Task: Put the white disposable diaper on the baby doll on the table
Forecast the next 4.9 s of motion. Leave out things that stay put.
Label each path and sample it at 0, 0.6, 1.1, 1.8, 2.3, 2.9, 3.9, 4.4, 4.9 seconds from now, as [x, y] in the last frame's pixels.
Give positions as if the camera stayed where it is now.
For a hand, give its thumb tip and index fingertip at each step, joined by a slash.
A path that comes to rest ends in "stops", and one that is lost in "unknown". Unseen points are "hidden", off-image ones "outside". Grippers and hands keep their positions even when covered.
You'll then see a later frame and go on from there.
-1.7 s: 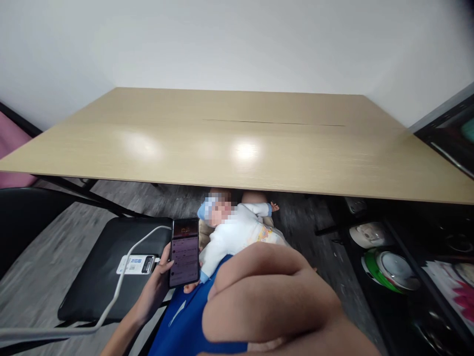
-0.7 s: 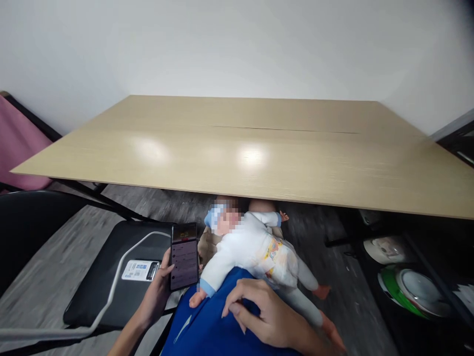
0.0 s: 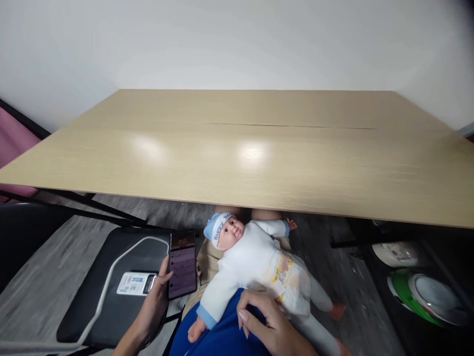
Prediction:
left hand: [173, 268]/[173, 251] [177, 261]/[175, 247] [174, 261]/[174, 245] [175, 258]/[178, 243] [172, 257]/[178, 243] stops
right hand: [238, 312]/[242, 331] [231, 299]/[245, 319] [232, 300]/[249, 315] [234, 299]/[243, 316] [234, 299]/[242, 316] [233, 299]/[248, 315] stops

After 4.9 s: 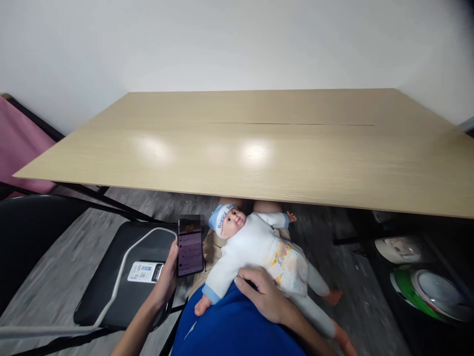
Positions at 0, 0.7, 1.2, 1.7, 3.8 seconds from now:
black smartphone: [190, 245] [189, 248] [188, 254] [189, 254] [170, 250]
left hand: [179, 243]/[184, 233] [177, 246]/[184, 235] [179, 251]/[183, 240] [188, 263]/[181, 241] [158, 238]/[158, 243]

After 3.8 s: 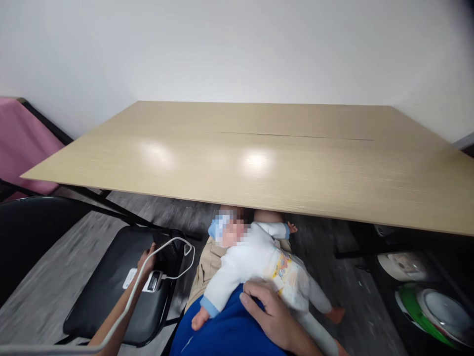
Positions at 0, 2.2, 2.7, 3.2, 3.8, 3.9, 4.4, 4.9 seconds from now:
black smartphone: [170, 257] [166, 245] stops
baby doll in white outfit: [259, 260] [255, 254] [246, 251] [242, 256] [240, 256] [240, 256] [240, 258] [241, 262]
white disposable diaper: [290, 281] hidden hidden [273, 238] [268, 230] [269, 230] [271, 235] [277, 239]
left hand: [158, 244]/[158, 249] [315, 294]/[308, 268] [305, 298]/[306, 270] [300, 314]/[296, 284] [302, 292]/[296, 283] [303, 293]/[298, 284] [298, 316]/[298, 287] [293, 322]/[302, 295]

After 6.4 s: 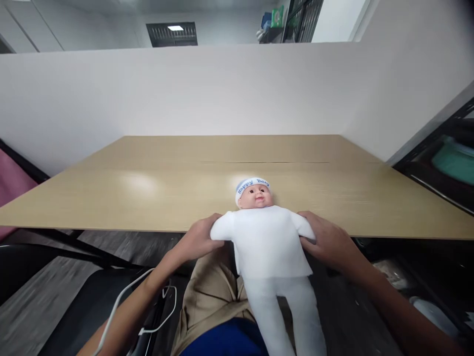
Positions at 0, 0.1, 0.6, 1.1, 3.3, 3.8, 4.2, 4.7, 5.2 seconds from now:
baby doll in white outfit: [268, 249] [265, 236] [247, 187] [239, 159] [239, 154] stops
left hand: [224, 240]/[230, 224] [222, 229]/[226, 211] [218, 182]/[213, 178] [217, 160]/[209, 155] unknown
right hand: [300, 233]/[295, 221] [297, 227]/[296, 216] [275, 185]/[276, 183] [264, 160]/[268, 157] unknown

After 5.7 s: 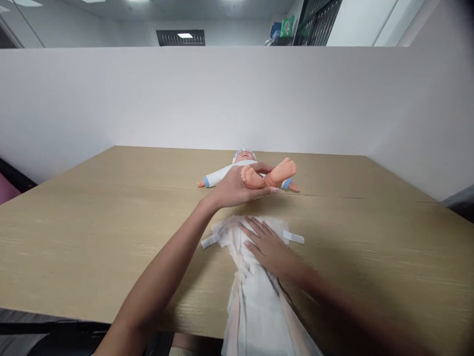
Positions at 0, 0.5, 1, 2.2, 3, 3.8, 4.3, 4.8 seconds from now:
baby doll in white outfit: [247, 172] [244, 170] [248, 181] [249, 191] [249, 201] stops
white disposable diaper: [256, 279] [254, 257] [251, 234] [251, 234] [251, 200] [248, 210] [250, 212] [251, 212]
left hand: [280, 191]/[278, 178] [274, 175]/[274, 164] [276, 214]/[275, 197] [239, 258]/[239, 232] [239, 185]/[237, 186] [233, 186]/[229, 192] [271, 247]/[270, 230] [272, 229]/[271, 214]

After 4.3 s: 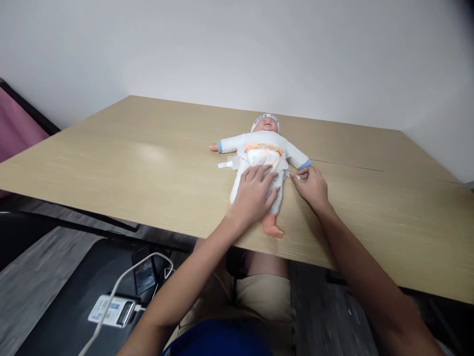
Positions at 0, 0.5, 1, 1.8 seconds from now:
left hand: [278, 187]/[279, 175] [282, 175]/[283, 164] [280, 159]/[277, 147] [256, 148]/[259, 137]
right hand: [292, 174]/[299, 175] [293, 174]/[300, 179] [299, 161]/[300, 170] [275, 163]/[272, 150]

